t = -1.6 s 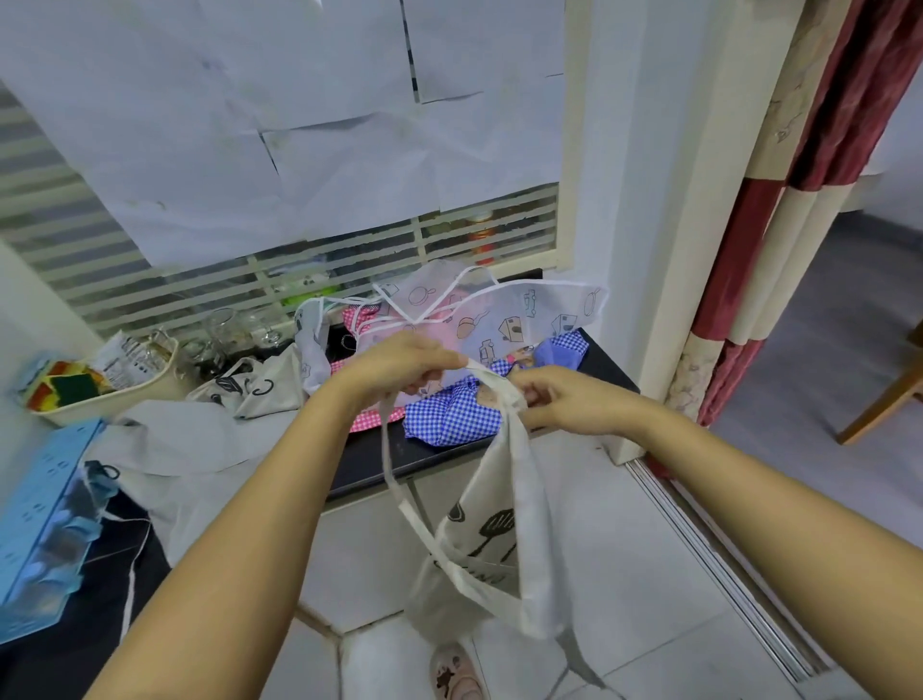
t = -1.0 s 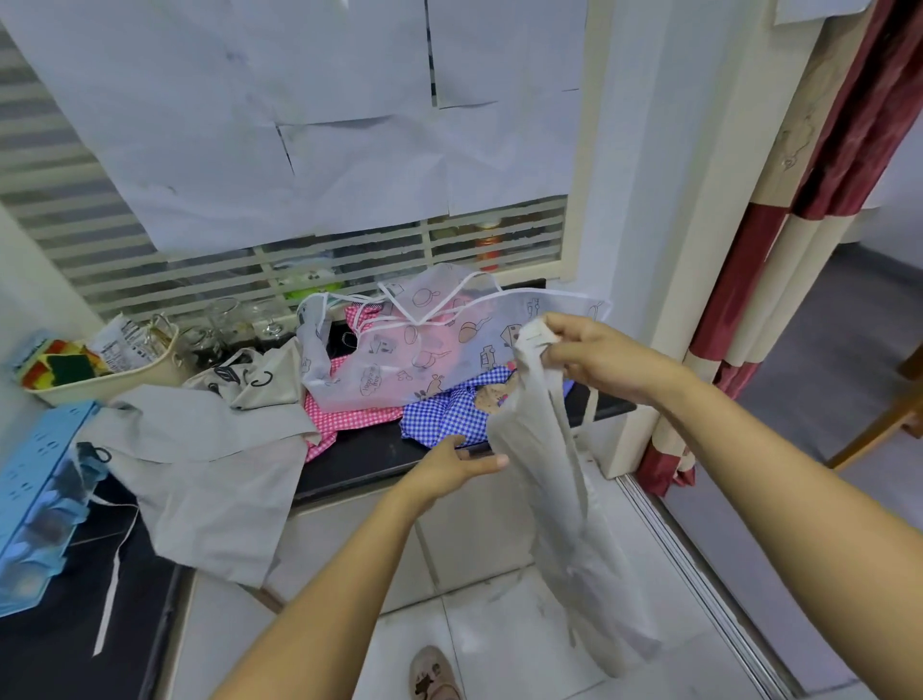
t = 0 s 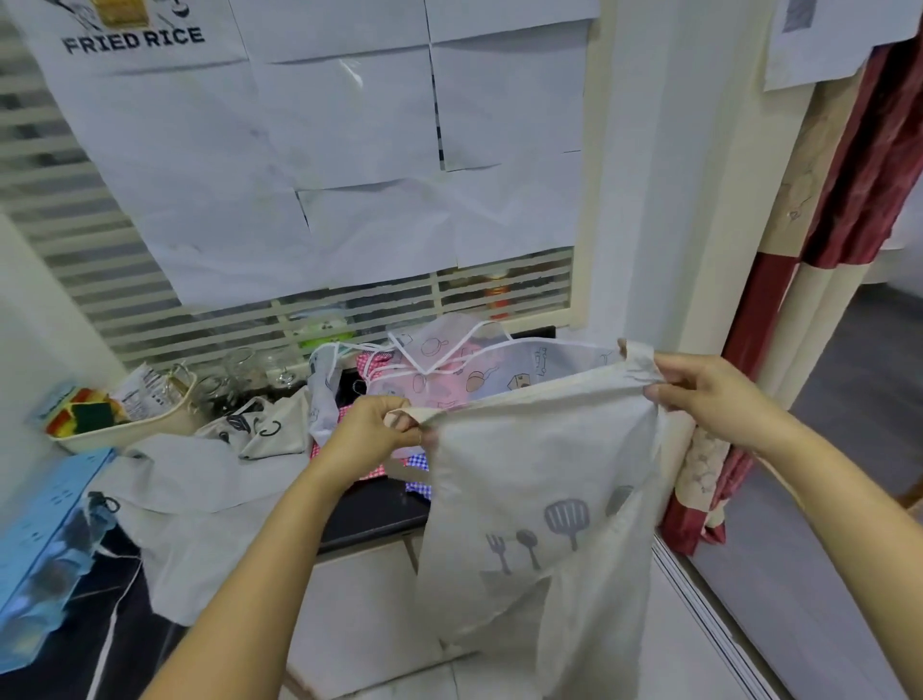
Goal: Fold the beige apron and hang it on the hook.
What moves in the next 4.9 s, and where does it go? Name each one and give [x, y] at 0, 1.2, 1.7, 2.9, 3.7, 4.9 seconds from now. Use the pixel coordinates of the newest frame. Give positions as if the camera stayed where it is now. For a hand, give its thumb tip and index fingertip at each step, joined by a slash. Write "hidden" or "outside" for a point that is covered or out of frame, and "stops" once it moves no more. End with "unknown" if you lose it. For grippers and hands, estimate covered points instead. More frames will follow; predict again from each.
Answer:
beige apron with utensil print: [545, 505] [430, 347] [448, 377] [462, 418] [467, 428] [464, 414]
left hand: [430, 437]/[403, 442] [336, 269]/[329, 262] [418, 349]/[413, 345] [386, 398]/[379, 414] [413, 378]/[423, 392] [363, 376]/[354, 387]
right hand: [644, 390]/[619, 371] [476, 263]/[466, 241] [469, 312]/[479, 302] [492, 420]/[496, 397] [494, 422]/[496, 401] [499, 400]/[502, 374]

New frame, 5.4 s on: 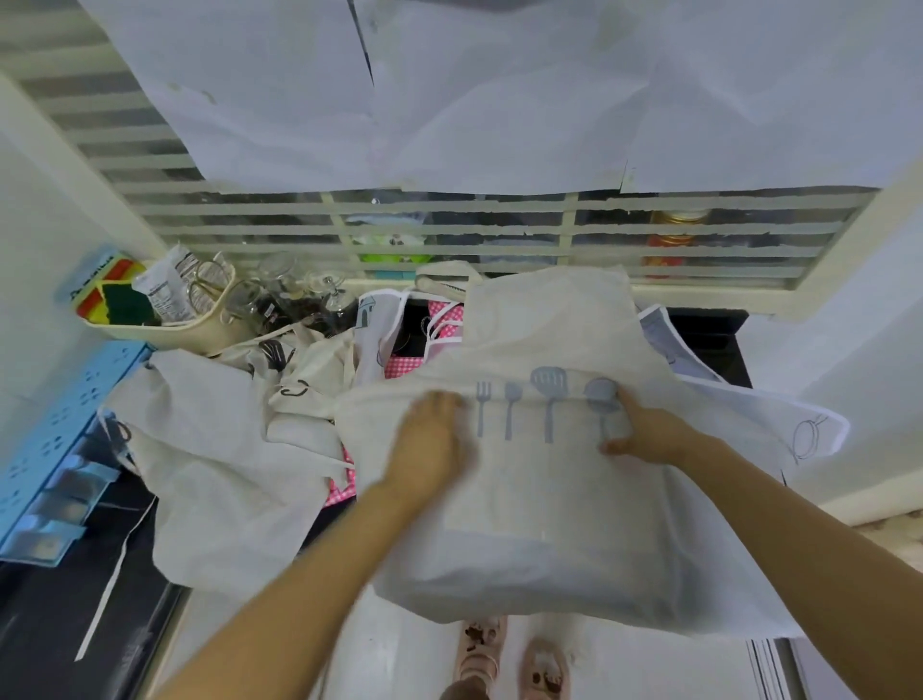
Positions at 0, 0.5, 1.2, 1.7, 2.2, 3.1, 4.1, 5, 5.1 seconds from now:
beige apron with utensil print: [555, 469] [551, 454] [539, 470] [530, 569] [536, 627] [498, 642] [533, 610] [556, 462] [558, 457]
left hand: [454, 439]/[454, 411] [524, 505]/[482, 431] [492, 511]/[482, 482] outside outside outside [260, 486]/[261, 498] [365, 345]/[385, 338] [365, 349]/[385, 340]
right hand: [595, 447]/[612, 383] [625, 537]/[623, 547] [672, 638]/[677, 627] outside/[689, 688] outside outside [834, 576]/[782, 567] [708, 351]/[679, 365] [707, 340]/[680, 355]

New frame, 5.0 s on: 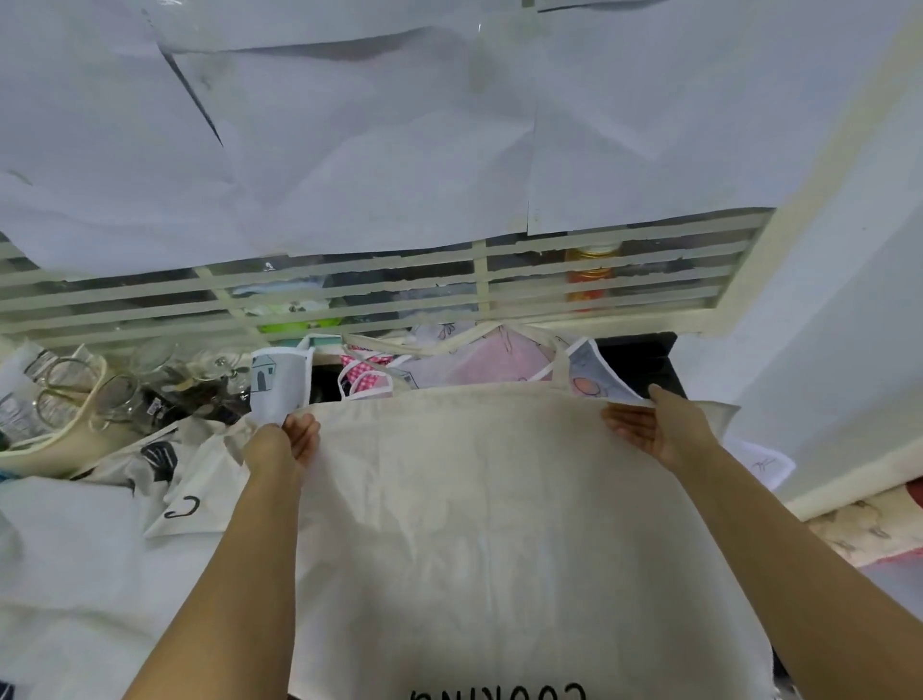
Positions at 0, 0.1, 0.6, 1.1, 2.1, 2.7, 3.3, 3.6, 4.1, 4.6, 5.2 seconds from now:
beige apron with utensil print: [505, 541] [506, 536] [493, 522] [496, 531] [494, 548] [492, 562] [486, 567] [487, 551] [488, 543] [490, 552] [500, 561]
left hand: [272, 435]/[292, 426] [272, 439]/[294, 427] [376, 408]/[332, 388] [446, 676]/[416, 606] [310, 699]/[294, 685] [206, 675]/[223, 678] outside/[299, 646] [497, 689]/[449, 617] [469, 672]/[437, 600] [487, 697]/[435, 600] [591, 627]/[547, 544]
right hand: [645, 389]/[619, 407] [641, 378]/[617, 396] [576, 403]/[571, 383] outside/[509, 648] outside/[592, 613] [597, 698]/[594, 608] [604, 682]/[587, 608] [689, 682]/[698, 639] [740, 663]/[751, 640] [790, 678]/[805, 695] [794, 656]/[777, 587]

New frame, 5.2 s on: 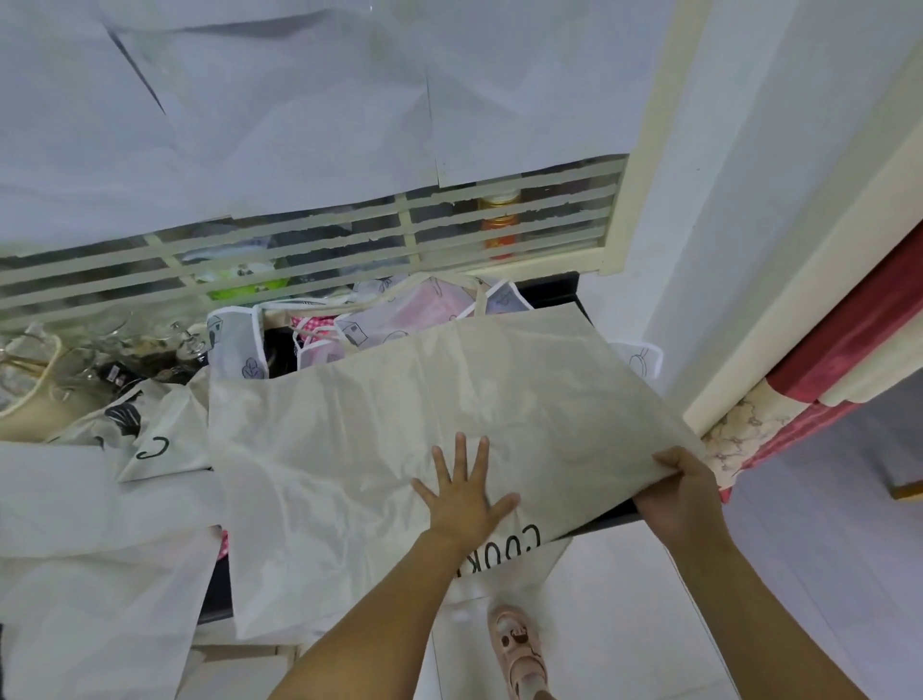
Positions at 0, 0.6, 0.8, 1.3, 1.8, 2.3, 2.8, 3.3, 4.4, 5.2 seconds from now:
beige apron with utensil print: [440, 447] [332, 455] [339, 486] [335, 491] [339, 486] [343, 486] [345, 489] [344, 512] [338, 538] [321, 525]
left hand: [518, 490]/[481, 438] [253, 482]/[288, 490] [267, 520]/[261, 523] [238, 504]/[226, 512] [320, 526]/[319, 535] [169, 632]/[168, 655] [248, 642]/[259, 636] [252, 683]/[274, 662] [233, 671]/[245, 669] [166, 614]/[186, 610]
right hand: [650, 460]/[640, 420] [290, 592]/[260, 567] [302, 603]/[313, 566] [397, 558]/[407, 496] [385, 551]/[404, 488] [434, 647]/[381, 532] [347, 648]/[299, 600] [327, 665]/[286, 632] [495, 588]/[409, 544] [449, 520]/[428, 516]

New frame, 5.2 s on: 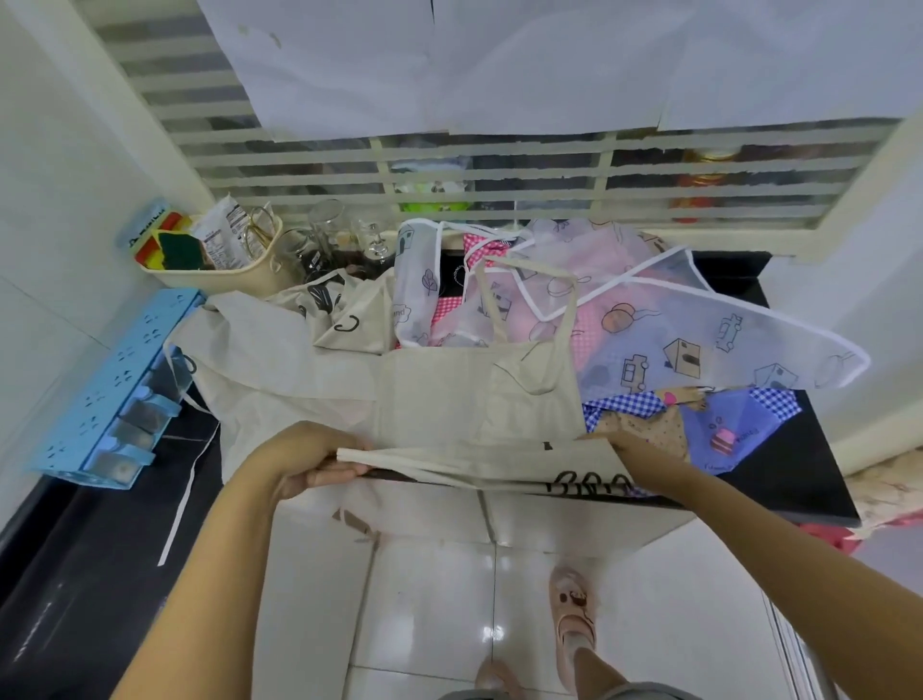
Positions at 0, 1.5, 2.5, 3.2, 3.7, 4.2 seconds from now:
beige apron with utensil print: [483, 421] [502, 416] [499, 421] [583, 417] [590, 405] [598, 407]
left hand: [360, 449]/[372, 452] [418, 392]/[430, 383] [497, 432]/[481, 403] [572, 410]/[554, 375] [566, 384]/[542, 354] [513, 432]/[472, 406]
right hand: [594, 455]/[572, 446] [549, 286]/[537, 295] [548, 364]/[561, 359] [643, 367]/[659, 363] [614, 436]/[619, 411] [636, 451]/[624, 426]

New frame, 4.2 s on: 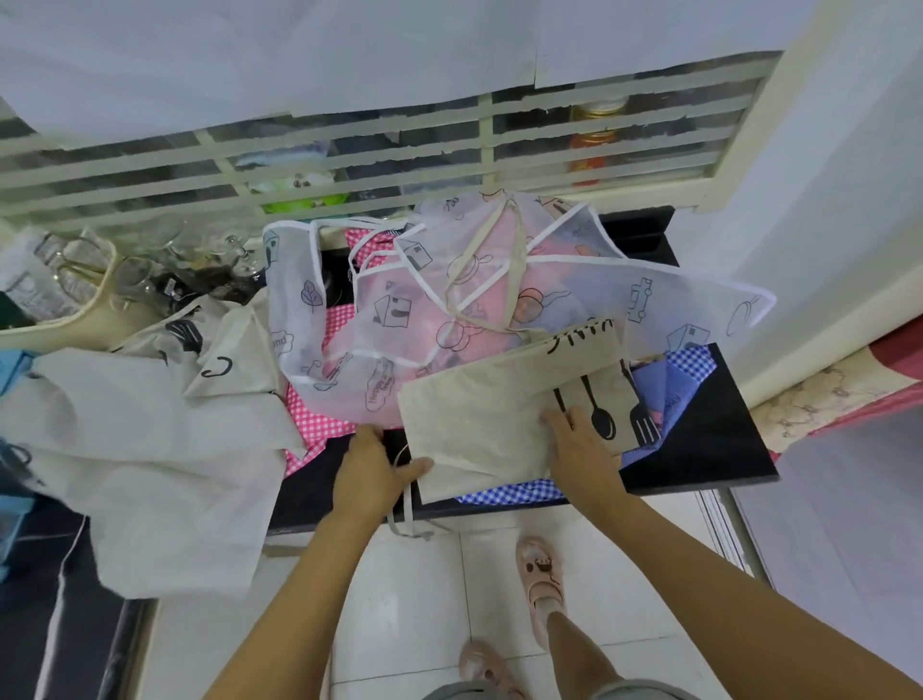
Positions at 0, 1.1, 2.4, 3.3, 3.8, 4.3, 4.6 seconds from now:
left hand: [432, 460]/[385, 436] [372, 525]/[359, 539] [451, 444]/[462, 452] [483, 461]/[481, 416] [484, 451]/[487, 416] [404, 454]/[441, 409] [421, 440]/[451, 421]
right hand: [564, 451]/[549, 425] [478, 492]/[461, 464] [475, 397]/[471, 402] [488, 438]/[482, 438] [458, 510]/[490, 435] [451, 500]/[492, 451] [450, 508]/[489, 425]

